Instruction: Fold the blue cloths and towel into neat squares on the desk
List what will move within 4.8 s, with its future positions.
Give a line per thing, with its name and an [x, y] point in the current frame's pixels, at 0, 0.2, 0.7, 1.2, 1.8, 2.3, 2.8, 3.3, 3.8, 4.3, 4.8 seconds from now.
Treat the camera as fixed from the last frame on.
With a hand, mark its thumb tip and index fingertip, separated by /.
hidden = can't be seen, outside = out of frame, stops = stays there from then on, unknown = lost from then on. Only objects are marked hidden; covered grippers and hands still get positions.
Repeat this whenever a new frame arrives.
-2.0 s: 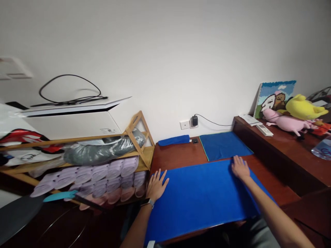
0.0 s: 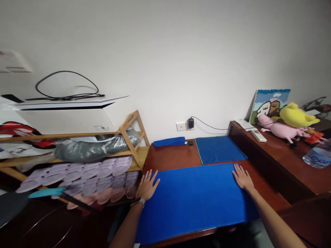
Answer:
blue towel with white tag: [199, 198] [199, 198] [199, 198] [199, 198] [187, 202] [164, 212] [163, 212] [165, 223] outside outside [181, 217]
left hand: [159, 179]/[156, 171] [158, 179]/[156, 170] [188, 179]/[189, 175] [264, 219]/[262, 212] [223, 210]/[223, 211] [123, 246]/outside outside/[125, 247] [114, 245]/[119, 239] [116, 212]/[121, 203] [116, 200]/[116, 195] [165, 178]/[168, 175]
right hand: [234, 172]/[235, 165] [233, 170]/[233, 164] [239, 167]/[234, 163] [239, 166]/[234, 164] [212, 152]/[211, 151] [137, 181]/[139, 182] [145, 180]/[142, 181] [165, 172]/[164, 172] [229, 164]/[224, 157] [236, 185]/[230, 176] [195, 175]/[193, 170]

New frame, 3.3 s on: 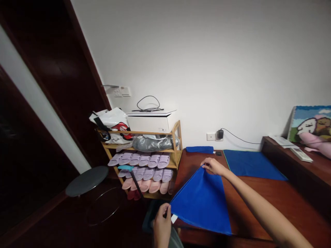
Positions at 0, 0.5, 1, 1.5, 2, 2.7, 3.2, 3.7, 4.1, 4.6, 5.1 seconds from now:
blue towel with white tag: [204, 202] [238, 181] [237, 198] [216, 206] [216, 192] [216, 192] [216, 192] [216, 192] [216, 192] [216, 192] [215, 194]
left hand: [169, 207]/[170, 206] [191, 167]/[189, 167] [187, 164]/[183, 164] [199, 175]/[202, 174] [204, 179]/[204, 173] [201, 175]/[199, 168] [209, 178]/[209, 172] [205, 175]/[205, 170] [212, 199]/[212, 188] [211, 197]/[211, 187] [201, 203]/[199, 192]
right hand: [203, 166]/[201, 167] [262, 157]/[257, 155] [268, 173]/[263, 170] [226, 178]/[223, 174] [219, 180]/[220, 173] [220, 175]/[221, 169] [211, 178]/[211, 172] [219, 174]/[219, 168] [218, 198]/[217, 188] [218, 199]/[217, 189] [226, 199]/[226, 189]

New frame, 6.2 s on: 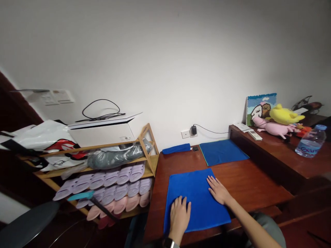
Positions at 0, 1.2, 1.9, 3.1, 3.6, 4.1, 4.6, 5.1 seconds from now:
left hand: [189, 202]/[187, 196] [208, 177]/[208, 172] [180, 178]/[179, 172] [178, 183]/[176, 176] [177, 181]/[176, 174] [210, 187]/[208, 178] [176, 194]/[173, 185] [213, 196]/[211, 186]
right hand: [209, 187]/[207, 178] [208, 177]/[208, 169] [209, 176]/[208, 169] [209, 176]/[208, 169] [211, 181]/[210, 173] [211, 180]/[210, 173] [212, 183]/[211, 175] [215, 193]/[213, 183]

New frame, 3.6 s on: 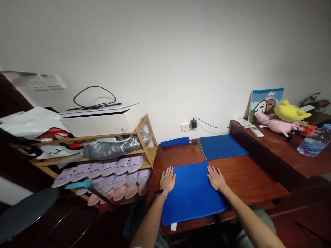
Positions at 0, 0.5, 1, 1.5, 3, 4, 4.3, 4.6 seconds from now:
left hand: [174, 174]/[173, 168] [206, 182]/[205, 173] [172, 187]/[170, 178] [209, 190]/[208, 180] [183, 193]/[179, 183] [194, 174]/[192, 166] [194, 171]/[191, 165] [171, 176]/[167, 169]
right hand: [208, 175]/[207, 168] [208, 175]/[207, 167] [209, 178]/[208, 169] [211, 187]/[210, 177] [212, 197]/[211, 185] [203, 170]/[203, 163] stops

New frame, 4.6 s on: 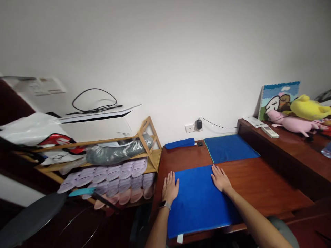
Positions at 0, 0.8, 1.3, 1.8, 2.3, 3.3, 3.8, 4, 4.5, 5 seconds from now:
left hand: [176, 180]/[173, 172] [210, 187]/[208, 176] [173, 201]/[171, 188] [174, 200]/[173, 189] [205, 184]/[201, 175] [177, 184]/[173, 176] [205, 178]/[202, 169] [179, 180]/[175, 173] [177, 181]/[173, 173] [183, 182]/[179, 173]
right hand: [211, 174]/[212, 166] [213, 180]/[213, 171] [213, 179]/[213, 170] [219, 194]/[218, 182] [218, 194]/[217, 182] [211, 173]/[211, 166] [211, 173]/[211, 165] [211, 173]/[211, 165] [212, 179]/[213, 171] [214, 184]/[214, 175]

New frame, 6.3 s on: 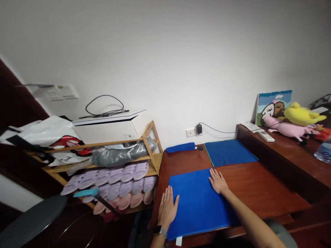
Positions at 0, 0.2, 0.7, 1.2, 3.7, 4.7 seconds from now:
blue towel with white tag: [197, 202] [197, 202] [197, 202] [197, 202] [214, 214] [230, 137]
left hand: [177, 196]/[171, 187] [177, 195]/[173, 185] [202, 181]/[199, 172] [179, 184]/[175, 177] [176, 207]/[176, 201] [217, 147]/[217, 148]
right hand: [209, 177]/[209, 169] [209, 177]/[209, 170] [210, 176]/[209, 169] [210, 178]/[209, 170] [278, 206]/[264, 193] [255, 142]/[250, 140]

